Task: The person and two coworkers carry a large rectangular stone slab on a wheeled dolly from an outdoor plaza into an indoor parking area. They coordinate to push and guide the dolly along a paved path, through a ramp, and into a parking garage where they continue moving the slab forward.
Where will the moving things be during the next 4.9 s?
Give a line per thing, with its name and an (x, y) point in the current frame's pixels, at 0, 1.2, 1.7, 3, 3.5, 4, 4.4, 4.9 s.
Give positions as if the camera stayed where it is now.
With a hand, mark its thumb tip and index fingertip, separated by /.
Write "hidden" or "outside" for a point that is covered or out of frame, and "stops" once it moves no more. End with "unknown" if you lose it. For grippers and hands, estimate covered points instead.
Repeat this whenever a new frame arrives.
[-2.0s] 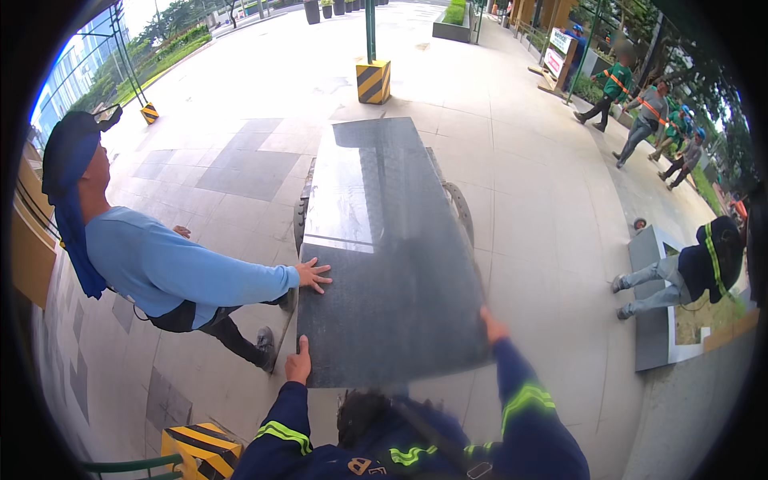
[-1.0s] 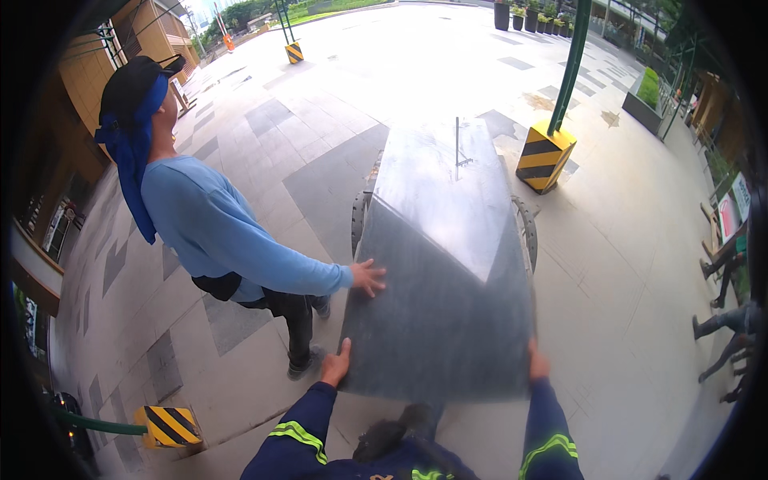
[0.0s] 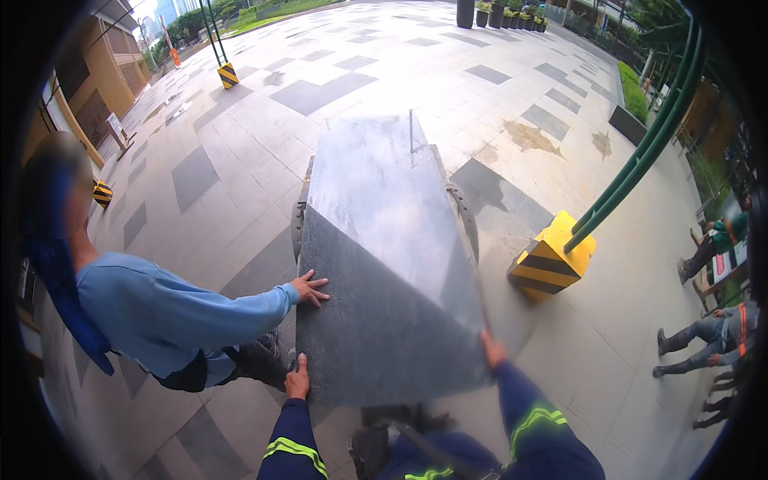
large dark stone slab: (384, 252) (349, 78) (347, 56) (324, 3) outside outside outside outside
two-wheeled dolly: (460, 218) (389, 59) (378, 42) outside outside outside outside outside
left hand: (304, 353)/(299, 372) (296, 113)/(290, 135) (300, 86)/(292, 98) (297, 16)/(293, 26) (293, 8)/(289, 16) (287, 8)/(284, 15) (279, 8)/(276, 15) (276, 7)/(274, 13)
right hand: (483, 332)/(492, 342) (404, 99)/(418, 116) (386, 64)/(398, 78) (356, 4)/(364, 12) (344, 2)/(352, 8) outside/(340, 3) outside/(326, 3) outside/(320, 1)

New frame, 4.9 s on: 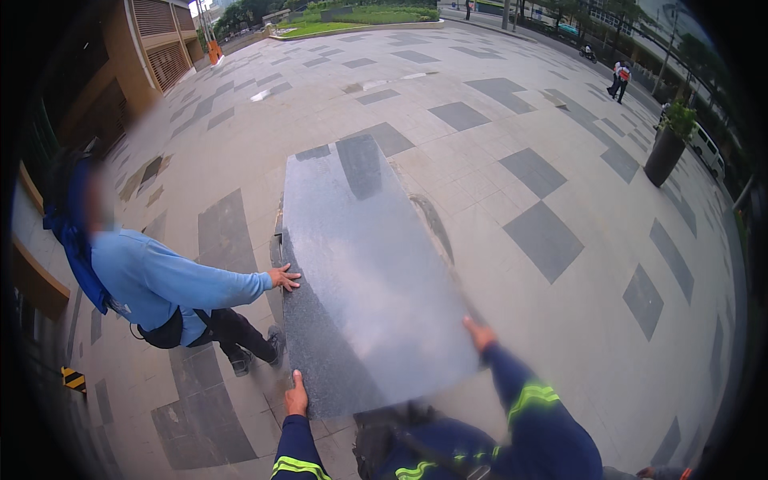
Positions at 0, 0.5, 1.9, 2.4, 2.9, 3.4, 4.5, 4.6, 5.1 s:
large dark stone slab: (364, 266) (324, 195) (282, 110) (273, 99) (261, 90) (257, 82) (249, 71) (248, 69) (241, 64)
two-wheeled dolly: (428, 228) (374, 161) (310, 93) (297, 84) (283, 75) (276, 69) (264, 60) (262, 59) (255, 55)
left hand: (296, 373)/(295, 393) (274, 281)/(274, 308) (241, 143)/(238, 159) (240, 127)/(239, 140) (235, 113)/(232, 124) (232, 102)/(229, 113) (232, 82)/(230, 90) (230, 81)/(228, 88) (224, 76)/(222, 82)
right hand: (465, 321)/(477, 332) (419, 235)/(436, 252) (315, 113)/(326, 124) (303, 99)/(315, 109) (295, 93)/(306, 101) (285, 83)/(293, 90) (274, 70)/(280, 75) (270, 67)/(277, 73) (260, 62)/(266, 67)

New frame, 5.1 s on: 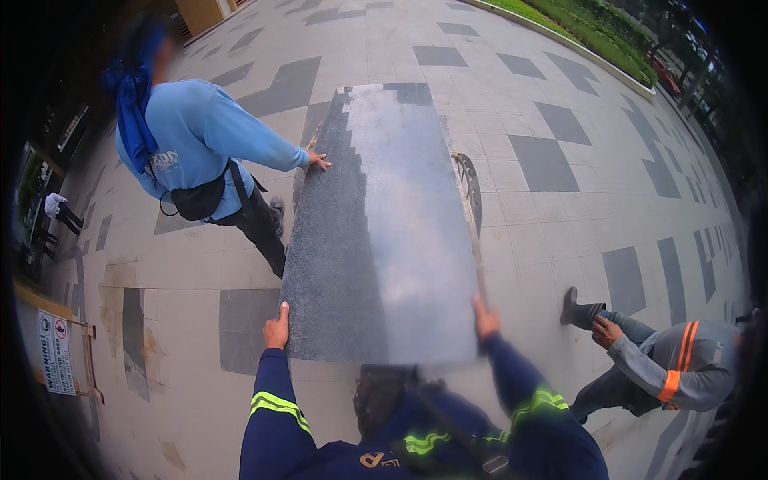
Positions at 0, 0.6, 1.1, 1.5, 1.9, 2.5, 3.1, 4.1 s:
large dark stone slab: (384, 210) (382, 132) (378, 87) (376, 67) (379, 50) (382, 21) (376, 3) outside
two-wheeled dolly: (464, 192) (446, 116) (430, 74) (421, 54) (417, 40) (412, 16) outside outside
left hand: (289, 305)/(280, 323) (298, 200)/(288, 223) (304, 137)/(294, 160) (314, 101)/(303, 121) (321, 72)/(314, 89) (334, 33)/(328, 46) (341, 14)/(335, 24) outside/(339, 5)
right hand: (477, 302)/(488, 315) (462, 201)/(471, 223) (438, 127)/(452, 150) (433, 100)/(444, 122) (422, 72)/(431, 90) (408, 33)/(416, 49) (408, 13)/(415, 24) outside/(403, 6)

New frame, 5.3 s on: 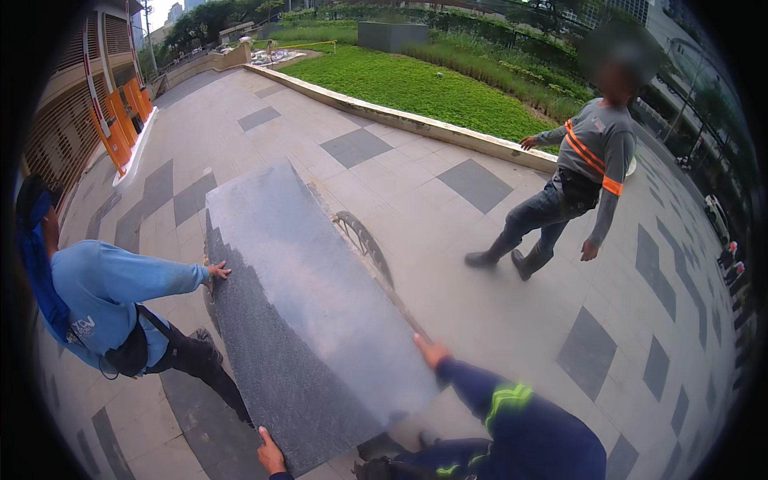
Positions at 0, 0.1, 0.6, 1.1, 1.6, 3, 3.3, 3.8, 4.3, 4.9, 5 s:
large dark stone slab: (302, 306) (288, 288) (247, 211) (230, 161) (231, 136) (211, 102) (208, 98) (203, 92) (202, 88) stops
two-wheeled dolly: (359, 246) (342, 234) (292, 173) (266, 132) (262, 112) (232, 86) (227, 83) (221, 80) (218, 75) stops
left hand: (261, 429)/(266, 445) (243, 408)/(250, 426) (193, 300)/(198, 326) (186, 218)/(186, 243) (187, 178)/(185, 199) (185, 126)/(182, 138) (184, 118)/(181, 130) (181, 112)/(178, 122) (182, 103)/(179, 112) (182, 97)/(180, 104) (181, 96)/(179, 104)
right hand: (413, 337)/(433, 346) (396, 322)/(418, 333) (329, 239)/(352, 259) (296, 172)/(317, 186) (275, 142)/(295, 153) (243, 103)/(255, 111) (237, 98)/(247, 105) (225, 90)/(234, 96) (224, 87)/(231, 92) (218, 81)/(225, 86) (217, 80)/(222, 85)

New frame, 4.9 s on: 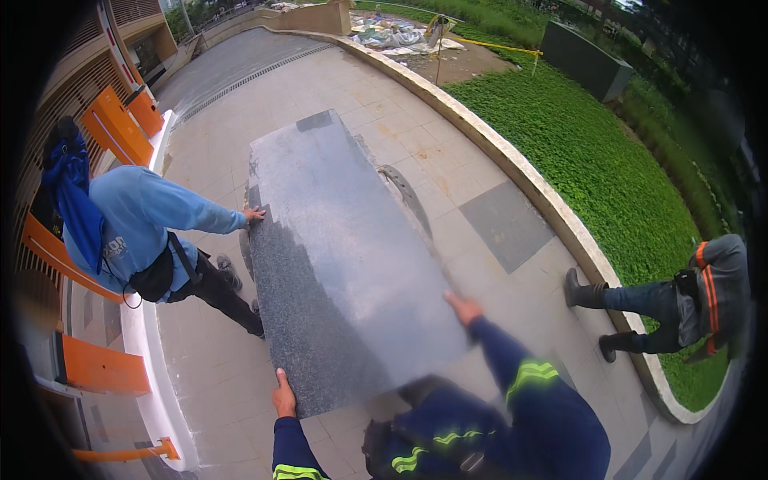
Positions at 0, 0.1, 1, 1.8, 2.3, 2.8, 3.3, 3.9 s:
large dark stone slab: (338, 252) (330, 236) (291, 125) (269, 81) (263, 62) (264, 52) (263, 41) (264, 37)
two-wheeled dolly: (403, 202) (395, 187) (335, 96) (302, 60) (293, 44) (290, 37) (285, 27) (285, 23)
left hand: (282, 368)/(284, 382) (271, 345)/(274, 363) (228, 178)/(232, 199) (223, 123)/(223, 141) (223, 92)/(221, 108) (227, 78)/(225, 91) (232, 62)/(228, 74) (236, 53)/(233, 64)
right hand: (449, 295)/(466, 304) (433, 274)/(451, 287) (339, 136)/(359, 155) (314, 93)/(328, 106) (303, 69)/(315, 81) (295, 54)/(307, 65) (293, 43)/(302, 52) (293, 37)/(300, 46)

